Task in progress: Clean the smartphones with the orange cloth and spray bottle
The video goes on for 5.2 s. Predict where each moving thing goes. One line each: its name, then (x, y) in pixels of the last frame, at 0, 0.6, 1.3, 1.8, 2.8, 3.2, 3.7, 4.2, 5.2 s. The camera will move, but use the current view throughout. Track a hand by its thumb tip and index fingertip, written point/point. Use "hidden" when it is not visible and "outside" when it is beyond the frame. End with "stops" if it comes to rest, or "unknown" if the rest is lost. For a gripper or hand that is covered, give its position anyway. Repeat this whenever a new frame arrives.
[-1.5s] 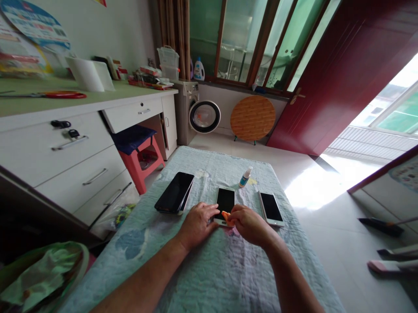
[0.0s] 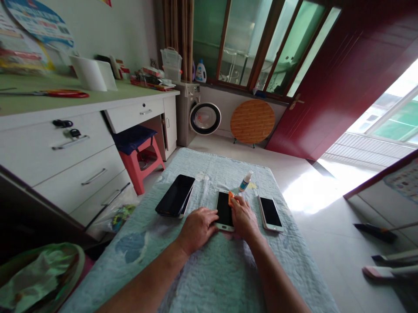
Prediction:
small orange cloth: (231, 198) (215, 190) (220, 189) (217, 218) (231, 211) (228, 212) (227, 212) (227, 214) (232, 200)
left hand: (216, 228)/(220, 219) (221, 226)/(221, 222) (219, 225)/(221, 220) (218, 223)/(218, 208) (221, 227)/(219, 213) (215, 221)/(210, 209) (214, 220)/(210, 210) (223, 219)/(218, 215) (220, 221)/(223, 218)
right hand: (234, 208)/(228, 200) (219, 197)/(213, 194) (225, 199)/(218, 198) (225, 229)/(216, 231) (233, 219)/(226, 218) (229, 221)/(223, 221) (229, 220)/(222, 221) (228, 221)/(221, 221) (235, 214)/(226, 202)

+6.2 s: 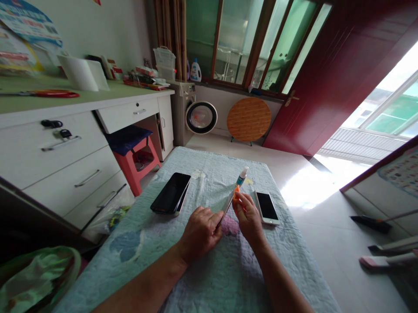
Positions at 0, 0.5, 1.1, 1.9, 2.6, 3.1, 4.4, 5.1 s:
small orange cloth: (236, 195) (237, 198) (235, 210) (236, 224) hidden hidden (237, 207) (220, 206)
left hand: (217, 225)/(223, 217) (217, 224)/(223, 216) (218, 225)/(225, 217) (223, 228)/(227, 217) (220, 229)/(227, 215) (224, 231)/(228, 218) (224, 232)/(224, 222) (226, 230)/(225, 225)
right hand: (237, 202)/(233, 194) (236, 202)/(234, 193) (229, 204)/(224, 201) (228, 204)/(223, 203) (228, 205)/(224, 209) (230, 208)/(225, 211) (242, 205)/(238, 201) (224, 212)/(219, 214)

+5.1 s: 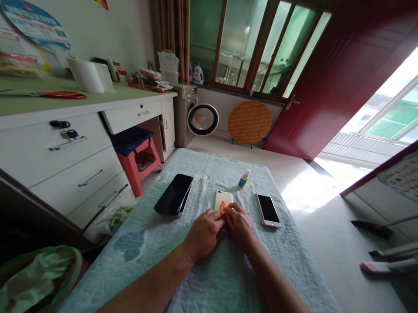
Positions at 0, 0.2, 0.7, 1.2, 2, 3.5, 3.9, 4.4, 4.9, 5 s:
small orange cloth: (223, 208) (225, 204) (221, 189) (223, 190) (225, 189) (229, 193) (218, 197) (230, 196) (216, 207) (215, 207)
left hand: (229, 231)/(228, 227) (227, 231)/(223, 232) (225, 227)/(223, 232) (224, 228)/(222, 234) (223, 228)/(224, 234) (224, 229)/(222, 233) (227, 228)/(225, 230) (224, 229)/(221, 233) (227, 228)/(228, 228) (227, 228)/(228, 228)
right hand: (226, 214)/(221, 216) (227, 209)/(225, 212) (221, 194)/(221, 197) (225, 193)/(223, 196) (226, 190)/(226, 196) (231, 195)/(230, 197) (221, 200)/(220, 204) (233, 195)/(232, 199) (221, 215)/(217, 215) (221, 212)/(217, 213)

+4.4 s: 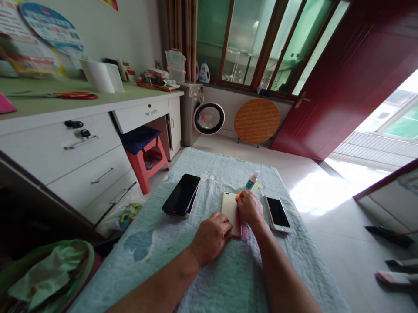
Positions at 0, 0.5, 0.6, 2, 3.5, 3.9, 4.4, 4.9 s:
small orange cloth: (238, 197) (223, 209) (222, 209) (221, 210) (233, 193) (232, 193) (226, 204) (225, 203)
left hand: (232, 232)/(230, 236) (236, 232)/(236, 232) (235, 232)/(236, 231) (232, 233)/(238, 230) (230, 232)/(230, 237) (232, 231)/(231, 237) (234, 233)/(236, 231) (233, 233)/(236, 232)
right hand: (240, 197)/(240, 200) (229, 217)/(225, 217) (228, 215)/(225, 215) (227, 218)/(222, 219) (236, 194)/(232, 197) (233, 196)/(230, 199) (231, 210)/(226, 210) (228, 208)/(223, 209)

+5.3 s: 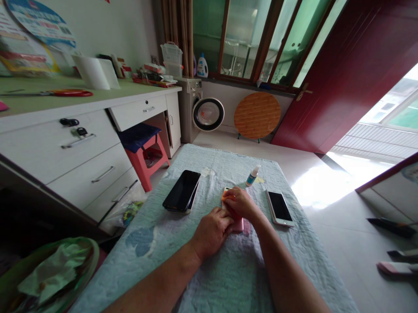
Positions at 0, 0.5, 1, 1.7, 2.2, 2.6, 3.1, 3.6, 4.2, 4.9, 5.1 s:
small orange cloth: (224, 197) (224, 196) (224, 195) (221, 192) (221, 187) (222, 187) (224, 186) (233, 188) (237, 188) (236, 195) (235, 195)
right hand: (227, 199)/(223, 199) (227, 199)/(223, 199) (227, 200)/(223, 200) (221, 194)/(222, 198) (221, 190)/(222, 193) (223, 189)/(223, 191) (225, 188)/(226, 189) (233, 188)/(233, 192) (237, 191)/(237, 193) (238, 192)/(240, 195) (238, 192)/(241, 195)

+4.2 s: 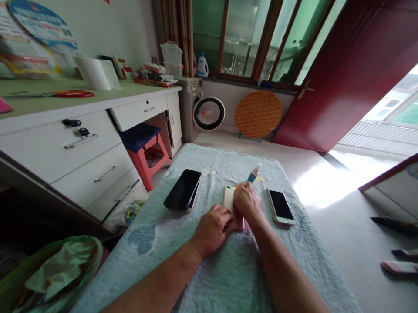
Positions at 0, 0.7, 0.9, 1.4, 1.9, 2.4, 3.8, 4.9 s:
small orange cloth: (238, 187) (236, 193) (236, 194) (238, 198) (240, 194) (236, 188) (222, 195) (230, 202)
left hand: (237, 225)/(236, 226) (237, 226)/(235, 226) (238, 226)/(234, 226) (235, 226)/(235, 225) (234, 224)/(234, 226) (234, 225)/(233, 227) (233, 227)/(233, 218) (233, 223)/(228, 201)
right hand: (238, 190)/(238, 192) (238, 190)/(241, 193) (239, 190)/(242, 193) (240, 196)/(244, 198) (242, 189)/(242, 197) (236, 188)/(237, 191) (223, 196)/(221, 198) (232, 206)/(231, 208)

